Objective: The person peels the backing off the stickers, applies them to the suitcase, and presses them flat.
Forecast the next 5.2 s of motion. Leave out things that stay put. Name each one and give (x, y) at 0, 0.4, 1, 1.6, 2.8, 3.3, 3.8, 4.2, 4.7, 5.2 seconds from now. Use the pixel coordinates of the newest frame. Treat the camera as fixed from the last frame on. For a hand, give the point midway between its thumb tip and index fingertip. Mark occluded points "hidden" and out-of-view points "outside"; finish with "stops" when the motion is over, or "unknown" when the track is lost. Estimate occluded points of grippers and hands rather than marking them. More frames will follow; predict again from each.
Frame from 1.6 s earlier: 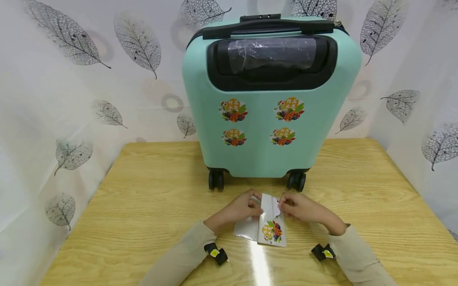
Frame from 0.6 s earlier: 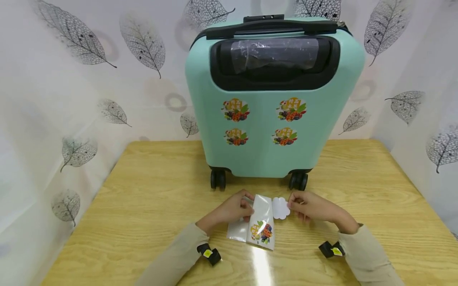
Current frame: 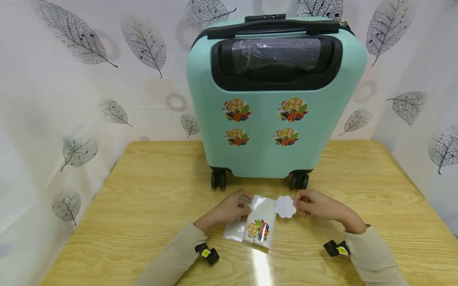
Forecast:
glossy white backing sheet: (252, 222) (253, 222) (262, 218) (256, 220) stops
scalloped fruit sticker: (286, 207) (288, 205) (294, 200) (299, 196) (280, 193) (275, 189) (274, 188) (271, 183) stops
scalloped fruit sticker: (258, 230) (260, 231) (283, 229) (277, 229) stops
left hand: (252, 206) (253, 206) (253, 208) (249, 206) (263, 199) (273, 201) (276, 200) (270, 196) (265, 191) (259, 184)
right hand: (295, 206) (298, 204) (302, 201) (310, 198) (290, 192) (285, 190) (285, 189) (281, 188) (280, 188) (284, 186)

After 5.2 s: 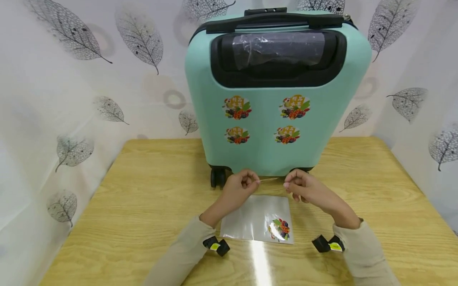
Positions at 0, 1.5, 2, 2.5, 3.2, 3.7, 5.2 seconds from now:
scalloped fruit sticker: (270, 180) (260, 176) (243, 168) (236, 163) (237, 159) stops
left hand: (260, 183) (248, 177) (234, 168) (227, 164) (226, 160) stops
right hand: (285, 185) (268, 182) (252, 171) (246, 166) (245, 162) stops

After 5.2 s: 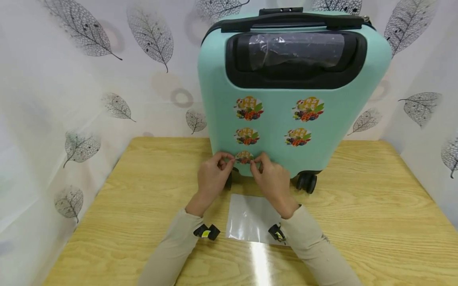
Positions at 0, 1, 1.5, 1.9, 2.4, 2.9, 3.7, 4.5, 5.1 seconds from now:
left hand: (233, 160) (233, 160) (233, 160) (231, 159) (234, 160) (244, 162) (236, 161) (239, 169) (239, 171)
right hand: (254, 162) (254, 162) (254, 161) (255, 163) (253, 165) (247, 163) (247, 165) (247, 169) (251, 173)

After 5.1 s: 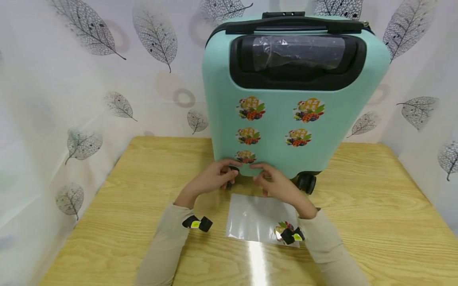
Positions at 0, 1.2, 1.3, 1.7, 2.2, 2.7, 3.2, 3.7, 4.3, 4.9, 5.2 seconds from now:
left hand: (240, 170) (250, 197) (252, 200) (257, 212) (262, 221) (267, 225) (272, 227) (273, 228) (273, 229) (272, 229) (270, 227)
right hand: (251, 172) (285, 214) (286, 218) (288, 228) (285, 230) (283, 230) (278, 230) (276, 231) (275, 233) (280, 238) (285, 237)

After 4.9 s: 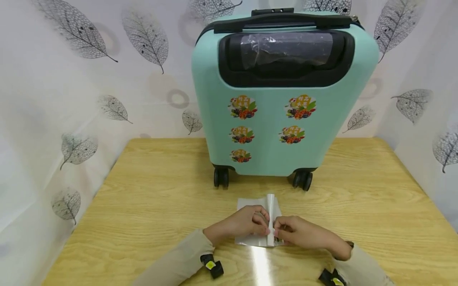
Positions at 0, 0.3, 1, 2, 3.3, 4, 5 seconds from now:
scalloped fruit sticker: (276, 234) (279, 232) (283, 230) (297, 232) (311, 224) (297, 209) (289, 204)
left hand: (269, 227) (267, 225) (263, 223) (264, 222) (269, 224) (288, 221) (284, 214)
right hand: (276, 236) (281, 234) (292, 232) (311, 236) (326, 231) (311, 215) (299, 210)

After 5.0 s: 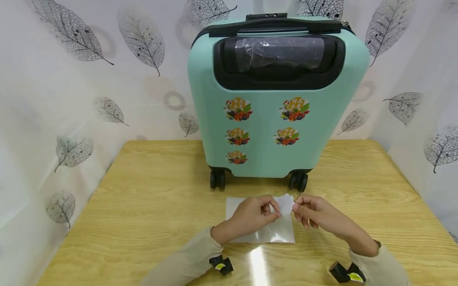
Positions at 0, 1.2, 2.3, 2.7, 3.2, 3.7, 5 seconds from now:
scalloped fruit sticker: (285, 204) (286, 200) (285, 191) (284, 178) (282, 166) (281, 162) (280, 159)
left hand: (280, 215) (275, 203) (275, 195) (273, 180) (271, 171) (270, 167) (269, 164)
right hand: (294, 211) (300, 208) (295, 198) (294, 185) (291, 171) (290, 167) (291, 164)

